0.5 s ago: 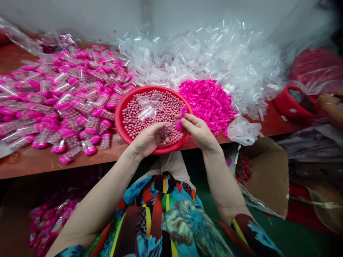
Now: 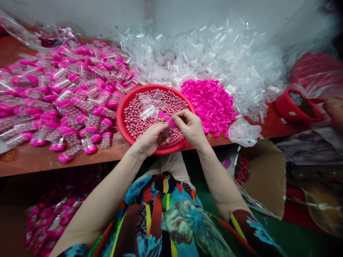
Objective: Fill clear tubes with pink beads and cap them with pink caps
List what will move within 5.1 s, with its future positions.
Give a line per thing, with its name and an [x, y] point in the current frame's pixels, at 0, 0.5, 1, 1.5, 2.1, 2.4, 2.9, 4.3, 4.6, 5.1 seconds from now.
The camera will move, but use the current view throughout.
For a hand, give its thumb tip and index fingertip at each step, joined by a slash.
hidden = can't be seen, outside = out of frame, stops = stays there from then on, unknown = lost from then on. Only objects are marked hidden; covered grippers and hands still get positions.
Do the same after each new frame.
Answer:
clear plastic tube: hidden hidden hidden hidden hidden hidden hidden [161, 108] [151, 117] [161, 119]
left hand: [171, 124]/[172, 128] [173, 124]/[173, 126] [174, 124]/[173, 128] [172, 124]/[171, 128] [165, 120]/[169, 126] [170, 123]/[168, 123] [170, 124]/[171, 127] [147, 121]/[143, 126] [157, 120]/[155, 115] [170, 124]/[166, 115]
right hand: [173, 118]/[173, 121] [174, 120]/[171, 119] [174, 122]/[170, 124] [175, 121]/[168, 120] [159, 141]/[166, 112] [163, 132]/[166, 111] [162, 134]/[166, 114] [163, 110]/[163, 110] [157, 118]/[149, 109] [166, 127]/[161, 119]

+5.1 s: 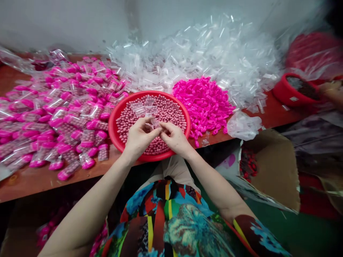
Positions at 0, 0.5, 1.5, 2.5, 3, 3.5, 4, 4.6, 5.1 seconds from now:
clear plastic tube: [153, 125] [156, 128] [161, 133] [158, 135] stops
pink plastic cap: hidden hidden hidden [169, 120] [160, 125] [160, 129] [161, 131] [162, 127] [160, 126]
right hand: [160, 132]/[154, 125] [179, 131]/[172, 124] unknown

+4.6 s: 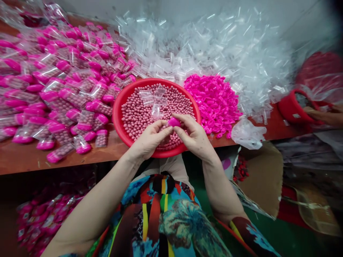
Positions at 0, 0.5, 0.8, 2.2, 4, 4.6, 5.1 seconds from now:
clear plastic tube: [156, 111] [156, 111] [156, 111] [156, 111] [169, 129] [165, 130] [167, 133]
left hand: [177, 128]/[173, 129] [175, 127]/[170, 130] [173, 126]/[167, 126] [116, 90]/[112, 82] [172, 133]/[175, 123] [165, 125]/[171, 122] [171, 129]/[171, 129]
right hand: [175, 128]/[169, 116] [173, 125]/[170, 118] [162, 137]/[167, 115] [160, 116]/[157, 112] [194, 127]/[193, 127] [212, 128]/[210, 123] [175, 125]/[172, 120]

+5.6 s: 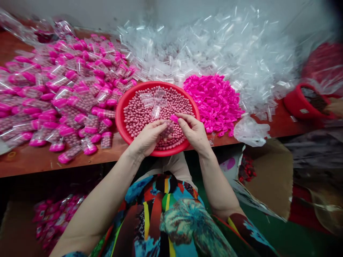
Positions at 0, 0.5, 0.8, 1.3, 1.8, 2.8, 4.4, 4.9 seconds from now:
clear plastic tube: [167, 129] [165, 131] [171, 136] [167, 134] [163, 133] hidden hidden hidden
pink plastic cap: [174, 119] [167, 122] [176, 130] [171, 127] [166, 125] hidden hidden hidden
clear plastic tube: hidden hidden hidden hidden hidden [156, 106] [167, 126] [164, 130]
left hand: [170, 125]/[172, 123] [172, 124]/[171, 124] [177, 130]/[177, 133] [178, 139]/[175, 145] [170, 127]/[169, 129] [142, 114]/[142, 108] [168, 120]/[175, 118] [164, 122]/[168, 125]
right hand: [178, 120]/[174, 115] [172, 126]/[163, 121] [179, 115]/[165, 111] [171, 120]/[152, 110] [172, 117]/[162, 108] [158, 112]/[152, 112] [205, 117]/[208, 115] [174, 122]/[169, 118]

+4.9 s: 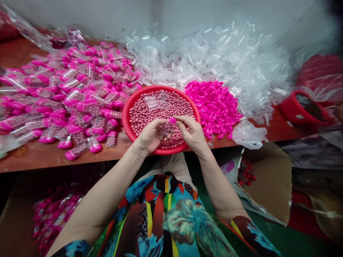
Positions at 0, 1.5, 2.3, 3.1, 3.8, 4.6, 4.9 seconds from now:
clear plastic tube: [167, 130] [169, 128] [170, 129] [173, 134] [169, 131] [166, 127] [131, 106]
pink plastic cap: [173, 121] [171, 120] [172, 120] [179, 130] [173, 124] [167, 118] [136, 99]
left hand: [167, 122]/[171, 125] [174, 124]/[176, 125] [175, 124]/[175, 124] [180, 130]/[178, 132] [180, 132]/[177, 136] [173, 120]/[170, 125] [139, 101]/[139, 105]
right hand: [177, 122]/[172, 119] [176, 122]/[171, 121] [175, 122]/[171, 120] [201, 101]/[176, 100] [164, 107]/[156, 103] [159, 132]/[163, 119] [153, 119]/[153, 101]

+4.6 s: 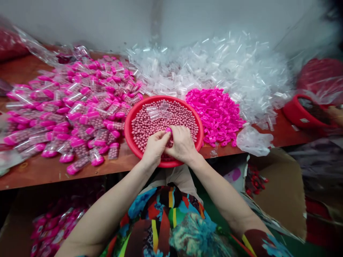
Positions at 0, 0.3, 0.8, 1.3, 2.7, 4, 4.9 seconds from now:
clear plastic tube: [168, 138] [134, 119] hidden hidden hidden hidden hidden
pink plastic cap: [169, 129] [138, 112] hidden hidden hidden hidden hidden
clear plastic tube: hidden hidden [164, 123] [174, 131] [172, 144] [170, 142] [168, 140]
left hand: [175, 131]/[173, 136] [141, 114]/[141, 117] [174, 127]/[171, 121] [169, 136]/[171, 137] [173, 141]/[175, 138] [176, 136]/[172, 135] [173, 134]/[171, 136]
right hand: [162, 143]/[165, 129] [155, 130]/[154, 112] [168, 125]/[164, 125] [223, 136]/[219, 134] [179, 135]/[176, 135] [177, 135]/[170, 134] [170, 143]/[170, 128]

